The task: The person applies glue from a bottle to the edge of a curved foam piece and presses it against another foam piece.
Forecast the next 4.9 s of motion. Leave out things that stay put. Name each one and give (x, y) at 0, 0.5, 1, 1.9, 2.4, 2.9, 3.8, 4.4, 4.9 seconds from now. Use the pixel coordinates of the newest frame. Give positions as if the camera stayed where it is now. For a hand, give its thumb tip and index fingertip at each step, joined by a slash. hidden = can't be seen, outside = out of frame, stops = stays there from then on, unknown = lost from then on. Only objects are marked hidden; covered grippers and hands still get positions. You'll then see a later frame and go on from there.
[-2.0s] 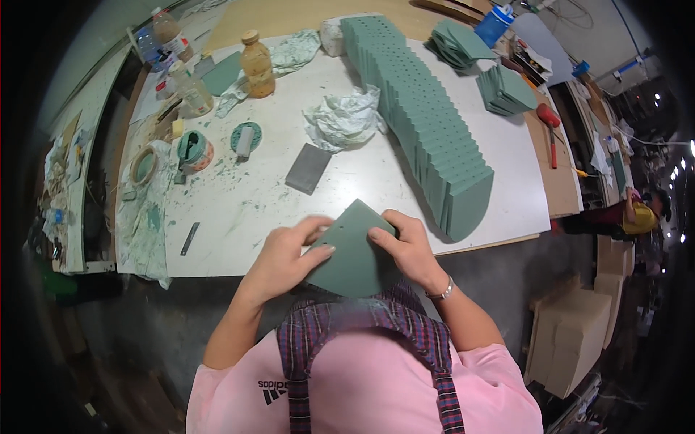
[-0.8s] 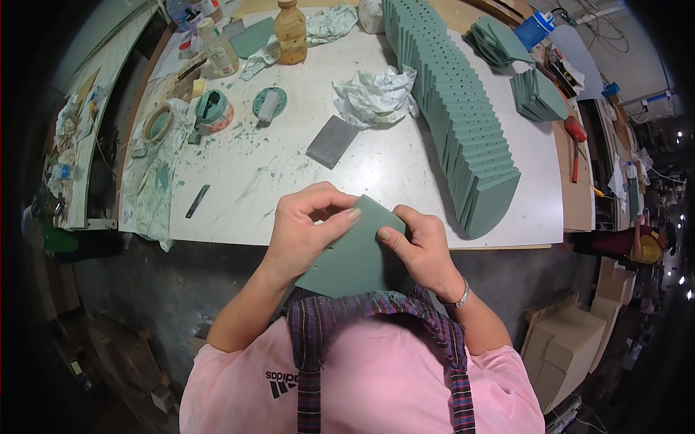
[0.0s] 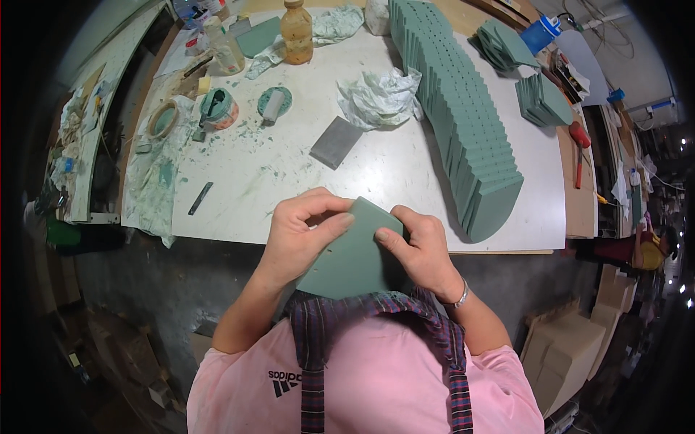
green curved foam piece with holes: (352, 255) (357, 223) (331, 201) (332, 217) (342, 233) (348, 202) (332, 186) (337, 180) (337, 173)
left hand: (350, 220)/(355, 207) (342, 235)/(342, 214) (292, 186)/(286, 161) (288, 189)/(294, 169) (330, 193)/(346, 179) (329, 207)/(331, 191) (327, 197)/(336, 175) (201, 47)/(200, 42) (172, 42)/(171, 44)
right hand: (376, 233)/(392, 228) (370, 201)/(366, 184) (372, 181)/(361, 171) (412, 206)/(394, 198) (396, 237)/(368, 209) (364, 176)/(359, 165) (350, 188)/(354, 179) (352, 186)/(364, 178) (359, 176)/(367, 170)

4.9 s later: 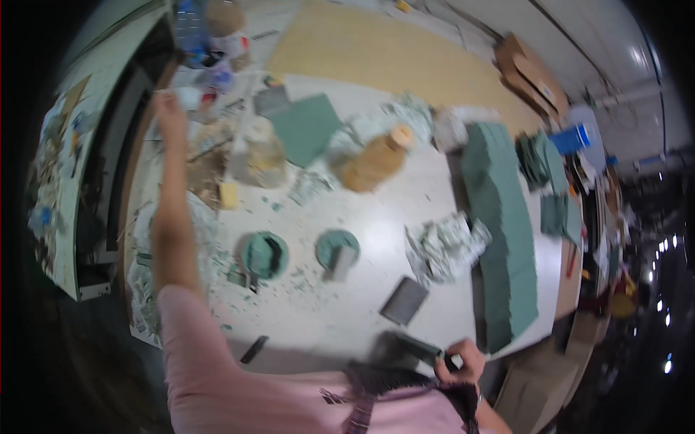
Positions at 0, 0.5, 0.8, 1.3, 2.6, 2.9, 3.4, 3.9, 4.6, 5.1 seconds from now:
green curved foam piece with holes: (419, 349) (429, 365) (433, 379) (431, 382) (405, 388) (397, 387) (398, 386) (391, 388) stops
small white glue bottle: (188, 99) (382, 363) (423, 388) (411, 385) (379, 405) (385, 416) (391, 419) (384, 423) (393, 425) (397, 423)
left hand: (175, 93)/(172, 94) (354, 340)/(362, 322) (412, 386)/(414, 366) (408, 380)/(403, 365) (380, 398)/(377, 391) (379, 410)/(378, 404) (384, 415)/(383, 413) (383, 415)/(378, 417) (393, 419)/(389, 420) (398, 419)/(392, 420)
right hand: (441, 356)/(450, 355) (437, 370)/(448, 364) (439, 382)/(445, 376) (438, 382)/(447, 378) (420, 390)/(422, 386) (421, 393)/(424, 388) (420, 394)/(424, 389) (413, 393)/(414, 390) stops

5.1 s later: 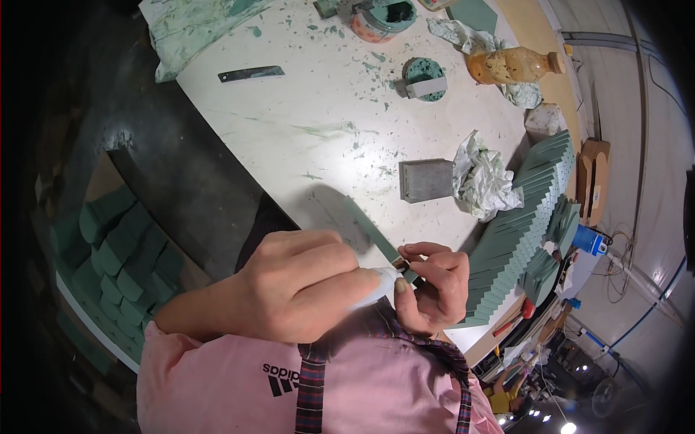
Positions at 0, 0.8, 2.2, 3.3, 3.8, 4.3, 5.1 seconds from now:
left hand: (367, 285)/(372, 273) (370, 286)/(366, 270) (355, 282)/(371, 265) (373, 291)/(377, 278) (377, 291)/(378, 276) (380, 292)/(382, 279) (339, 289)/(369, 273)

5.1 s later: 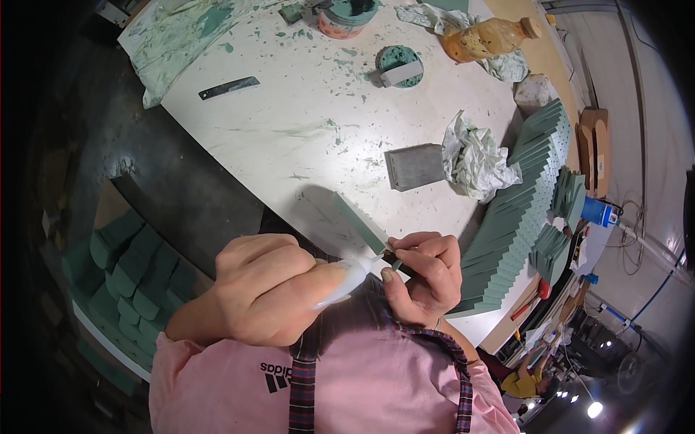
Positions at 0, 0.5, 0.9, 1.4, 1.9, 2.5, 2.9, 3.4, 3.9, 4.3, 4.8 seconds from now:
green curved foam piece with holes: (364, 227) (364, 227) (365, 227) (372, 231) (374, 234) (369, 228) (366, 228) (365, 229) (371, 279) (363, 332) (377, 400)
small white glue bottle: (346, 279) (350, 281) (363, 282) (378, 286) (379, 286) (366, 281) (365, 280) (355, 282) (317, 253) (276, 171) (240, 139)
left hand: (320, 281)/(343, 261) (331, 282)/(343, 266) (358, 284)/(353, 269) (371, 286)/(371, 273) (370, 285)/(367, 272) (363, 286)/(354, 269) (359, 283)/(354, 269) (349, 282)/(346, 268) (316, 264)/(311, 240) (275, 176)/(274, 167) (242, 145)/(237, 144)

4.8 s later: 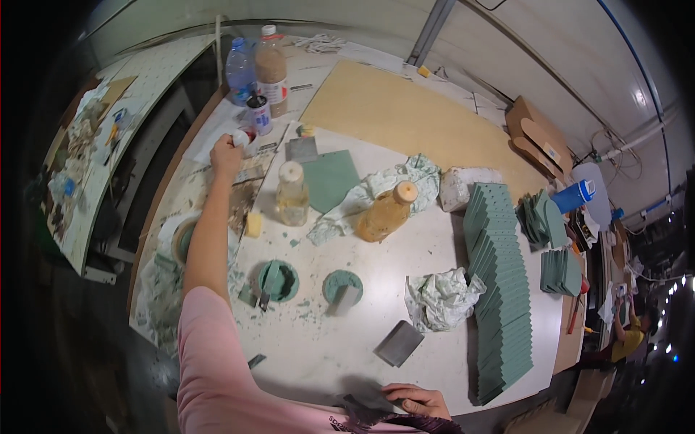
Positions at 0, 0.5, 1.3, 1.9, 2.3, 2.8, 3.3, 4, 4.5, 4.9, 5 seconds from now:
green curved foam piece with holes: (378, 399) (390, 401) (363, 330) (350, 271) (346, 265) (290, 316) (266, 359) (264, 394) (266, 389) (271, 383) (273, 383)
small white glue bottle: (240, 139) (207, 164) (178, 105) stops
left hand: (242, 145)/(238, 145) (199, 165)/(196, 157) (348, 317)/(342, 311) (333, 250)/(326, 246) (336, 244)/(324, 243) (279, 296)/(263, 297) (247, 346)/(237, 352) (239, 387)/(240, 392) (244, 383)/(244, 386) (249, 380)/(246, 384) (250, 379)/(247, 384)
right hand: (402, 399)/(389, 397) (413, 398)/(400, 397) (367, 295)/(352, 299) (364, 228)/(337, 224) (365, 214)/(344, 220) (297, 272)/(279, 271) (260, 325)/(238, 321) (235, 366)/(229, 375) (233, 355)/(232, 372) (251, 355)/(233, 362) (254, 355)/(235, 360)

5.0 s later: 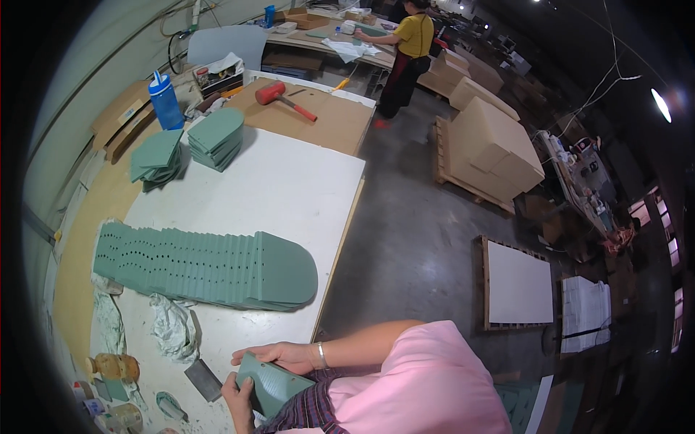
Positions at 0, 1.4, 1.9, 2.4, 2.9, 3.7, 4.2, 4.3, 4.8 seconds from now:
green curved foam piece with holes: (273, 383) (324, 285) (350, 257) (285, 301) (258, 322) (344, 254) (342, 249) (342, 249) (329, 236)
left hand: (250, 379)/(247, 383) (308, 267)/(298, 263) (339, 241)/(318, 235) (269, 287)/(248, 288) (237, 311)/(225, 313) (333, 239)/(307, 232) (332, 235)/(307, 228) (332, 234)/(307, 227) (314, 221)/(300, 210)
right hand: (254, 355)/(235, 360) (326, 241)/(305, 247) (381, 197)/(354, 204) (294, 263)/(287, 256) (245, 283)/(236, 285) (365, 226)/(362, 211) (370, 223)/(366, 209) (373, 222)/(366, 209) (352, 201)/(322, 196)

